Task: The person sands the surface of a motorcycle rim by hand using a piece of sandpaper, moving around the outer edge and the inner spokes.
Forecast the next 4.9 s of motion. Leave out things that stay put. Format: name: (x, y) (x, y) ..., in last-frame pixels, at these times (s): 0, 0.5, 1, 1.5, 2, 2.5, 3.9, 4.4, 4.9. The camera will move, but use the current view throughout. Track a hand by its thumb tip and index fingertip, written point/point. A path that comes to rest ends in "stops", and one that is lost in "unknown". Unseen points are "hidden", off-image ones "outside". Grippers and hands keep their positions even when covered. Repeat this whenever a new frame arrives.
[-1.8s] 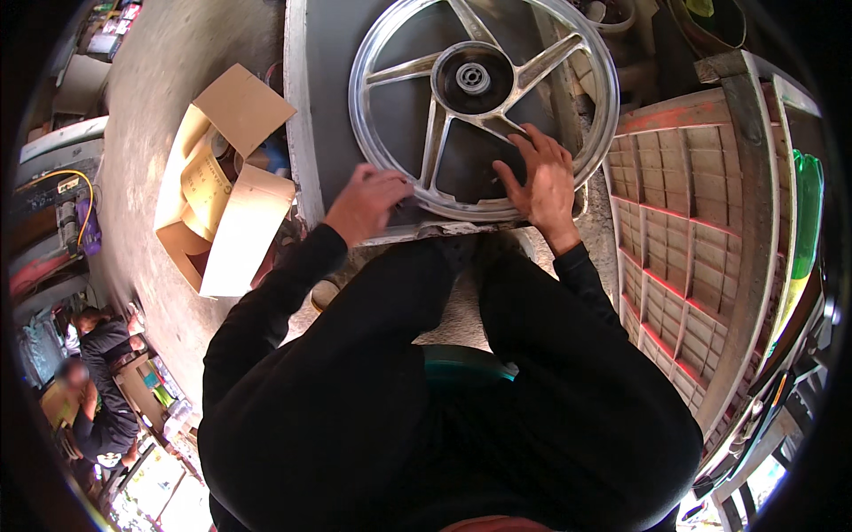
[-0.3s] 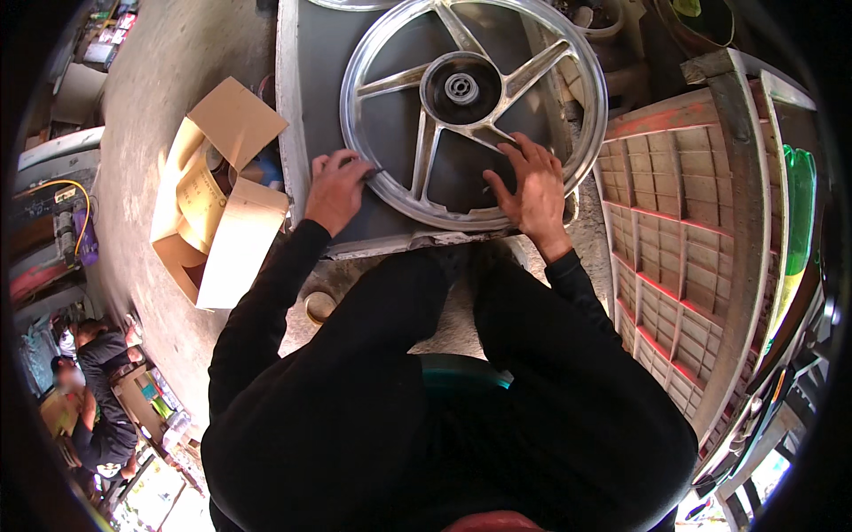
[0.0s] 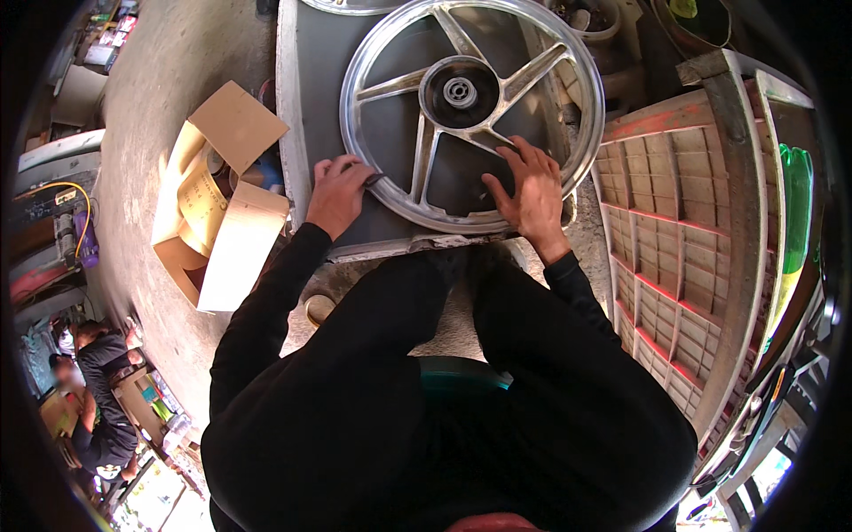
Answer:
small dark piece of sandpaper: (371, 178) (399, 216) (377, 181) (391, 199) (404, 208) (399, 200) (394, 197) (405, 212) (391, 203)
left hand: (363, 193)/(378, 177) (379, 216)/(397, 201) (368, 196)/(383, 179) (377, 208)/(392, 192) (388, 209)/(403, 197) (387, 203)/(399, 190) (377, 203)/(391, 191) (382, 210)/(400, 202) (371, 205)/(389, 187)

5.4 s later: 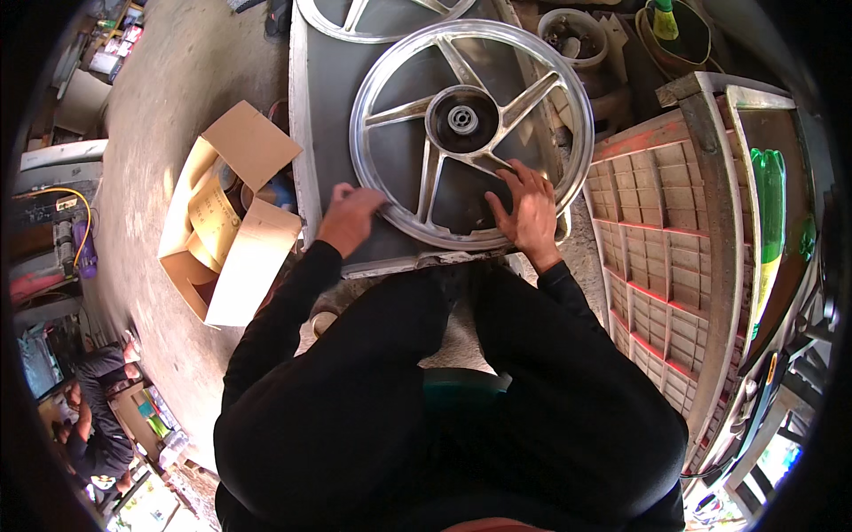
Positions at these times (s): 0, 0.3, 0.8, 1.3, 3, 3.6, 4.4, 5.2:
small dark piece of sandpaper: (382, 207) (386, 211) (410, 237) (386, 207) (402, 231) (404, 237) (382, 210) (405, 234)
left hand: (369, 213)/(382, 199) (374, 220)/(390, 206) (391, 234)/(409, 221) (371, 219)/(389, 203) (382, 236)/(404, 223) (387, 235)/(405, 222) (370, 221)/(385, 200) (387, 230)/(403, 217)

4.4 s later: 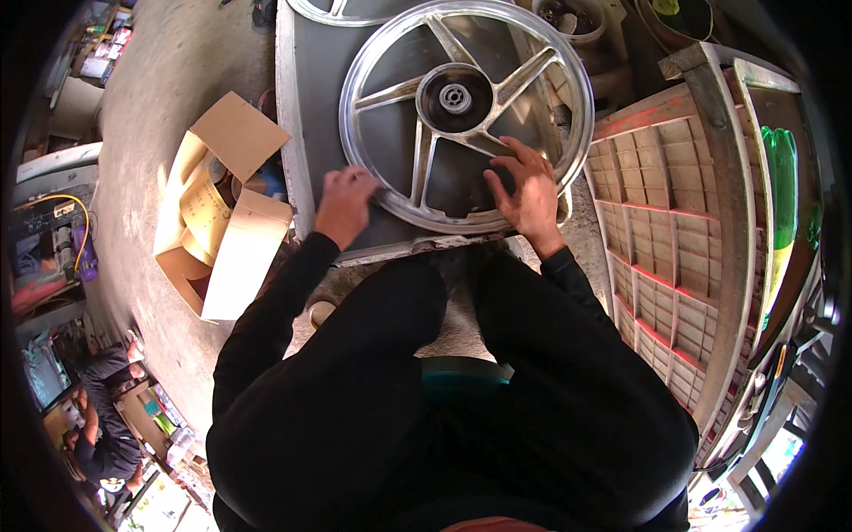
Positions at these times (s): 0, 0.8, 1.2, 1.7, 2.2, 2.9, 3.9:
small dark piece of sandpaper: (377, 194) (402, 219) (395, 207) (392, 207) (374, 187) (345, 183) (347, 187)
left hand: (365, 206)/(380, 185) (383, 215)/(399, 201) (376, 207)/(391, 196) (374, 208)/(391, 195) (369, 198)/(382, 185) (351, 185)/(349, 178) (351, 188)/(348, 181)
right hand: (493, 174)/(499, 162) (492, 174)/(498, 161) (494, 175)/(499, 163) (494, 173)/(499, 162) (494, 174)/(499, 163) (459, 174)/(461, 170) (434, 175)/(427, 189)

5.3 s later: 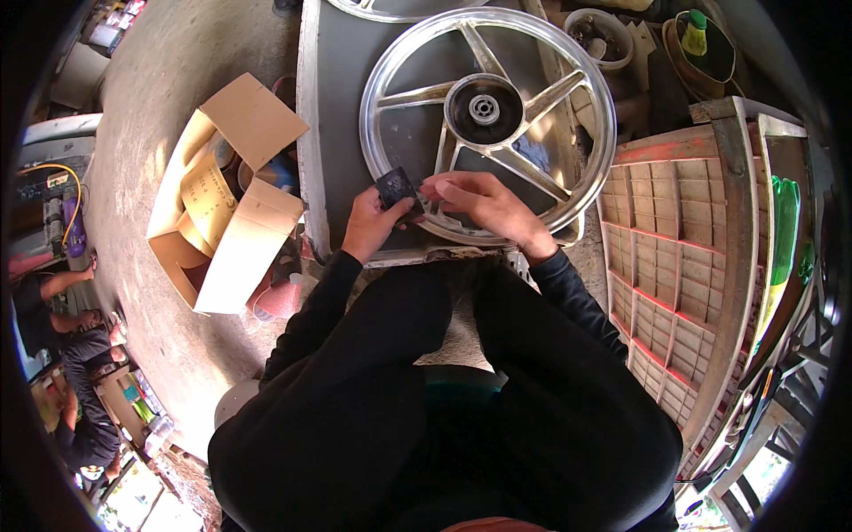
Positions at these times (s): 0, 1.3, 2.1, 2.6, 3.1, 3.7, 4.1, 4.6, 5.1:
small dark piece of sandpaper: (397, 190) (403, 207) (411, 229) (382, 190) (393, 210) (404, 222) (382, 197) (409, 227) (381, 192)
left hand: (408, 200)/(407, 192) (389, 208)/(405, 196) (388, 222)/(409, 211) (366, 198)/(389, 184) (370, 208)/(396, 197) (378, 216)/(403, 206) (365, 205)/(391, 192) (378, 219)/(405, 207) (365, 202)/(392, 188)
right hand: (443, 187)/(428, 189) (505, 171)/(504, 167) stops

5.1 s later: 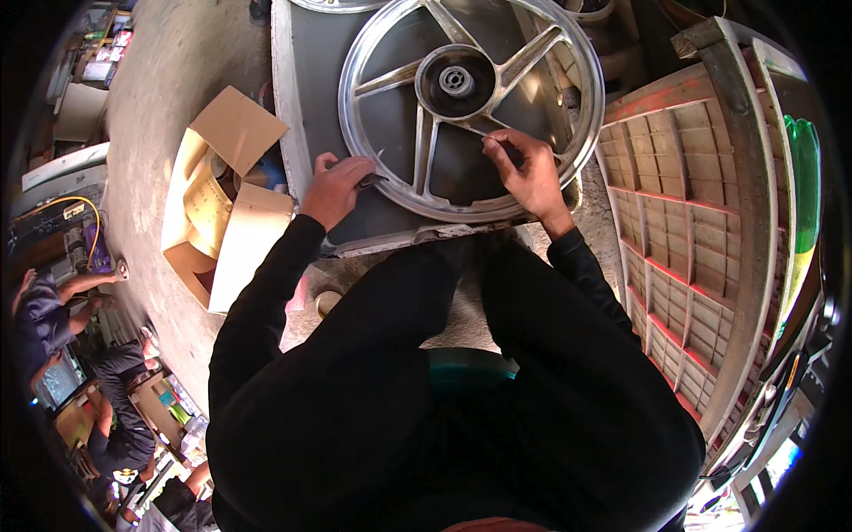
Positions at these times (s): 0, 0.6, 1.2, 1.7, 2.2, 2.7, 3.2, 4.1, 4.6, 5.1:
silver five-spoke motorcycle rim: (458, 85) (455, 86) (464, 86) (470, 84) (445, 86) (435, 88) stops
small dark piece of sandpaper: (370, 180) (371, 180) (406, 202) (417, 178) (412, 177) (368, 157) (386, 203) (398, 213) (363, 181) (397, 210)
left hand: (356, 192)/(379, 174) (356, 193)/(377, 174) (386, 207)/(403, 190) (402, 183)/(413, 171) (405, 183)/(406, 176) (361, 167)/(367, 151) (368, 210)/(384, 193) (366, 204)/(382, 189) (352, 193)/(365, 178) (373, 209)/(388, 196)
right hand: (488, 143)/(489, 141) (471, 157)/(472, 154) (444, 214)/(457, 207) (446, 177)/(453, 162) (450, 184)/(445, 156) (444, 182)/(451, 154) (443, 186)/(455, 163) (443, 183)/(453, 157) stops

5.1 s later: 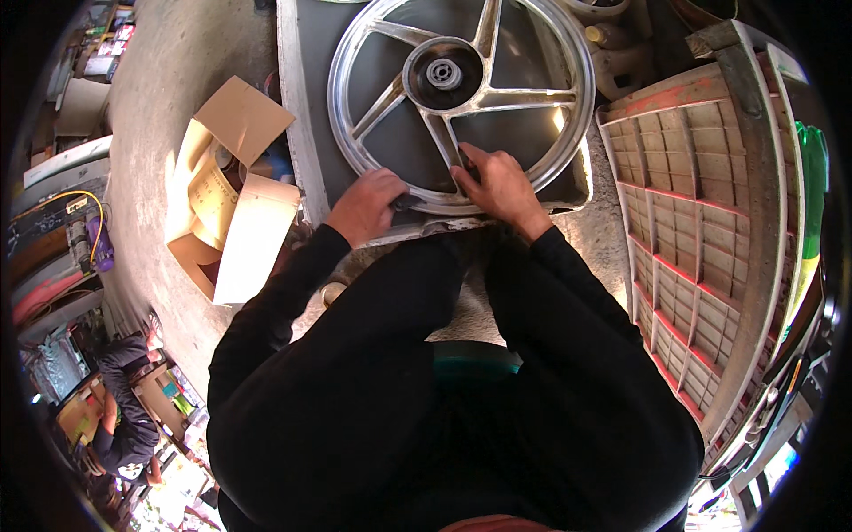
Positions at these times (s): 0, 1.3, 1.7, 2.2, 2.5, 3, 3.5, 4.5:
small dark piece of sandpaper: (405, 201) (409, 208) (392, 196) (381, 184) (364, 170) (404, 211) (371, 180) (412, 208)
left hand: (380, 199)/(396, 186) (381, 203)/(398, 187) (368, 196)/(387, 179) (365, 197)/(381, 176) (357, 186)/(372, 165) (379, 211)/(400, 192) (352, 190)/(369, 166) (386, 206)/(400, 193)

